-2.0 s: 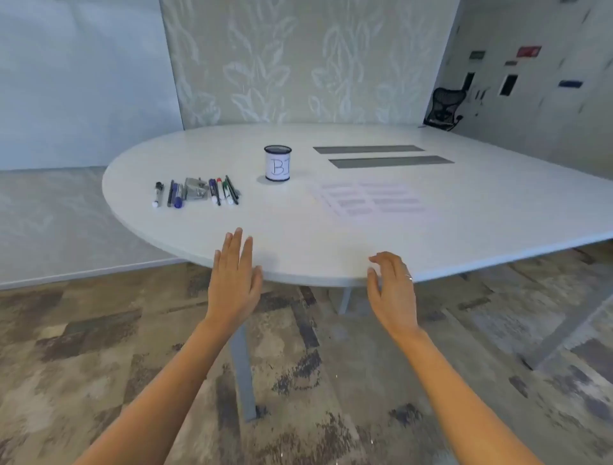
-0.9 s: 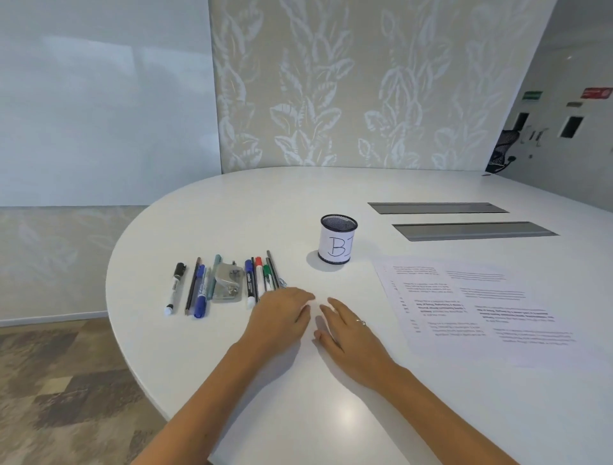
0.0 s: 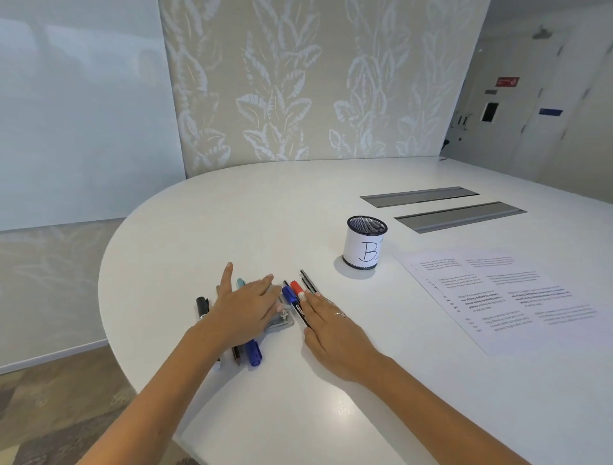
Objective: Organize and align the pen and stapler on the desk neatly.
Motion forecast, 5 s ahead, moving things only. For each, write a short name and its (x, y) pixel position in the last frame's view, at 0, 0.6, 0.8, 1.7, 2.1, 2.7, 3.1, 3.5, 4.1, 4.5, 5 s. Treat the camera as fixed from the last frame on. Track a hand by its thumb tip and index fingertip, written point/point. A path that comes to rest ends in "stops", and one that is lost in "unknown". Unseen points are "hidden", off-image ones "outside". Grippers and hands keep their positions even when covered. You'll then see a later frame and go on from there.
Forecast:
grey metal hole punch: (280, 317) (296, 285) (294, 283) (294, 283) (294, 283) (294, 283) (285, 278) (307, 280) (368, 285) (369, 284) (371, 289)
bunch of pens with blue, red and green caps: (300, 297) (321, 342) (316, 345) (258, 317) (267, 322) stops
left hand: (276, 301)/(279, 283) (292, 275)/(292, 266) (286, 270)/(284, 257) (236, 290)/(239, 281) (251, 304)/(245, 286) (236, 294)/(244, 285) (231, 293)/(239, 282) (229, 290)/(237, 283) (232, 290)/(237, 285) (248, 262)/(255, 254) (453, 304)/(436, 277)
right hand: (307, 323)/(301, 291) (342, 379)/(324, 337) (336, 382)/(319, 340) (265, 320)/(265, 295) (325, 312)/(320, 295) (308, 328)/(294, 306) (293, 290)/(284, 266) (311, 293)/(303, 267) (372, 298)/(366, 271) (374, 291)/(377, 268) (473, 280)/(471, 264)

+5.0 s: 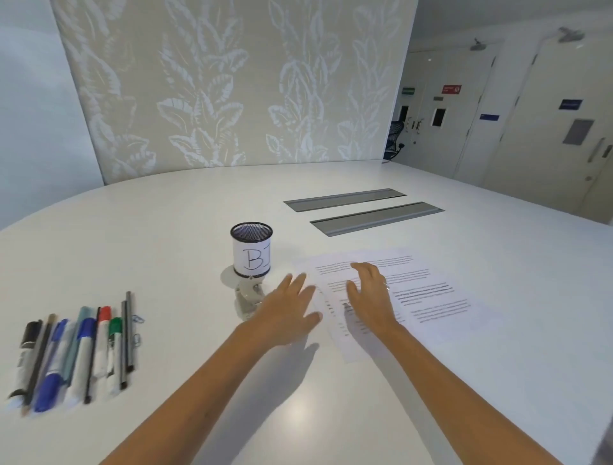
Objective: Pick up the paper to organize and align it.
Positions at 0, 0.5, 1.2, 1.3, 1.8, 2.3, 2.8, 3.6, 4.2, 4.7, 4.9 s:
stack of printed paper sheets: (393, 297) (375, 299) (353, 305) (351, 305) (353, 305) (356, 303) (364, 291) (387, 285) (361, 289) (369, 263) (380, 254)
left hand: (318, 309)/(311, 282) (334, 299)/(311, 279) (330, 296)/(313, 278) (333, 296)/(312, 278) (334, 298)/(311, 277) (334, 298)/(311, 277) (327, 290)/(308, 274) (335, 288)/(306, 281) (324, 280)/(327, 277) (345, 268)/(343, 255) (355, 252)/(355, 240)
right hand: (351, 282)/(353, 266) (428, 281)/(433, 272) (372, 293)/(381, 279) (368, 294)/(377, 283) (382, 291)/(402, 278) (386, 292)/(395, 280) (398, 289)/(395, 281) (428, 290)/(425, 283) (395, 290)/(396, 278) (406, 273)/(406, 249) (412, 261)/(404, 245)

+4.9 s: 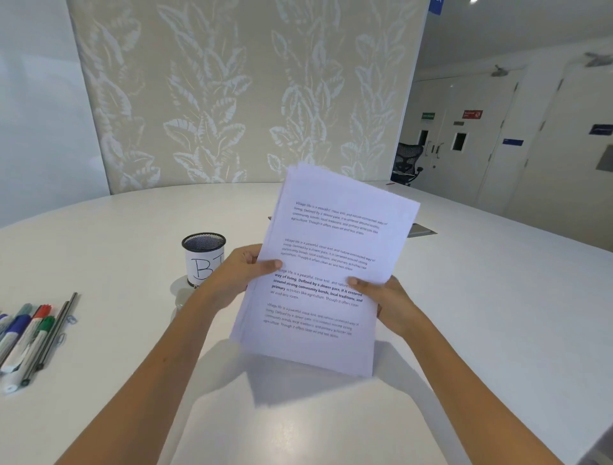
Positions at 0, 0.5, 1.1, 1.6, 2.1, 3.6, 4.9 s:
stack of printed paper sheets: (324, 270) (315, 257) (318, 257) (317, 253) (315, 230) (301, 243) (295, 251)
left hand: (282, 265)/(289, 254) (274, 247)/(281, 242) (278, 272)/(286, 264) (274, 217)/(274, 199) (248, 223)/(257, 224) (247, 245)/(209, 196) (266, 240)/(275, 234)
right hand: (347, 279)/(345, 261) (345, 256)/(345, 254) (337, 288)/(336, 282) (360, 255)/(362, 253) (397, 234)/(391, 213) (348, 249)/(356, 247) (319, 240)/(319, 236)

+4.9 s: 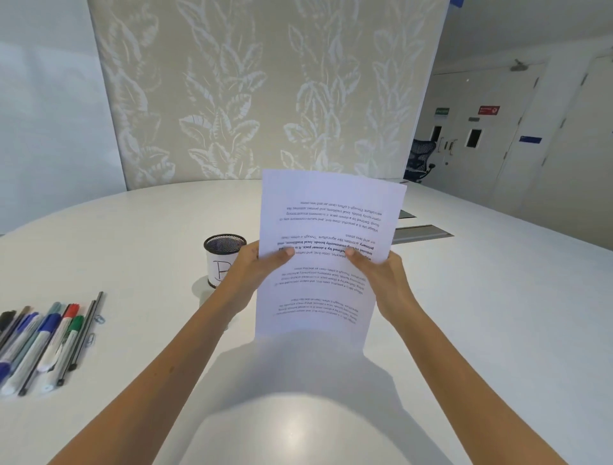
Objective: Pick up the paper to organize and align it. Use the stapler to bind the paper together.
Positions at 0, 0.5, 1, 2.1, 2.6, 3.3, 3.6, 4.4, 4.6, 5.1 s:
grey metal hole punch: (214, 312) (214, 312) (214, 312) (214, 312) (214, 312) (214, 312) (214, 312) (212, 314) (217, 307) (230, 297)
stack of printed paper sheets: (322, 259) (321, 254) (333, 244) (330, 247) (327, 259) (320, 249) (311, 254) (316, 314) (312, 314) (307, 304)
left hand: (294, 248)/(301, 241) (294, 260)/(297, 252) (296, 218)/(280, 177) (279, 240)/(285, 234) (283, 257)/(287, 248) (279, 267)/(276, 258) (285, 277)/(279, 269) (212, 304)/(203, 309) (216, 303)/(210, 306) (227, 302)/(222, 290)
right hand: (346, 249)/(345, 244) (337, 274)/(340, 267) (364, 251)/(365, 247) (387, 252)/(385, 247) (375, 269)/(375, 263) (409, 249)/(413, 251) (347, 274)/(353, 268) (351, 314)/(349, 312) (349, 313)/(349, 317) (347, 299)/(345, 298)

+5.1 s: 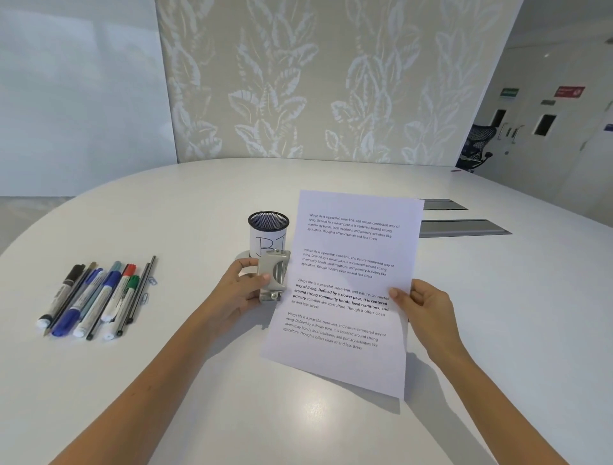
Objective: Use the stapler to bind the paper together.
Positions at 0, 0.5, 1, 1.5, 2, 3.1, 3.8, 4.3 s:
grey metal hole punch: (273, 274) (280, 274) (286, 275) (272, 293) (216, 309) (192, 318) (164, 295) (160, 282)
stack of printed paper sheets: (348, 290) (346, 288) (354, 284) (339, 297) (297, 303) (282, 309) (331, 306) (337, 313)
left hand: (269, 278)/(264, 266) (278, 275)/(282, 263) (284, 272)/(288, 262) (275, 281)/(280, 279) (233, 285)/(240, 293) (220, 297)/(218, 305) (187, 266)/(195, 271) (179, 274)/(196, 266)
right hand: (391, 290)/(389, 288) (392, 287)/(389, 283) (399, 285)/(397, 279) (384, 297)/(381, 289) (341, 305)/(336, 301) (328, 313)/(324, 307) (373, 308)/(368, 306) (378, 312)/(374, 312)

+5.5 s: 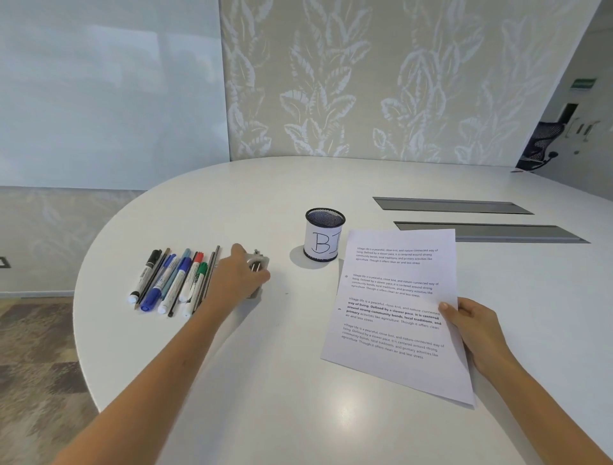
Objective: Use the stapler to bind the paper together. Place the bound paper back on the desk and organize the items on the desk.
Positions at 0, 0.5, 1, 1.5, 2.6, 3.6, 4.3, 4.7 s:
grey metal hole punch: (254, 268) (256, 268) (250, 276) (245, 283) stops
stack of printed paper sheets: (397, 308) (399, 308) (402, 304) (447, 204) (449, 223) (444, 241) (429, 268) (451, 253)
left hand: (263, 273)/(246, 261) (257, 276)/(242, 265) (287, 259)/(270, 235) (386, 228)/(398, 219) (386, 204)/(343, 162) (377, 240)/(381, 228) (373, 259)/(377, 248) (405, 231)/(409, 226)
right hand: (440, 305)/(436, 304) (442, 305)/(437, 306) (447, 302)/(442, 305) (499, 233)/(494, 227) (473, 269)/(474, 260) (503, 260)/(501, 246) (481, 286)/(490, 272) (523, 225)/(521, 216)

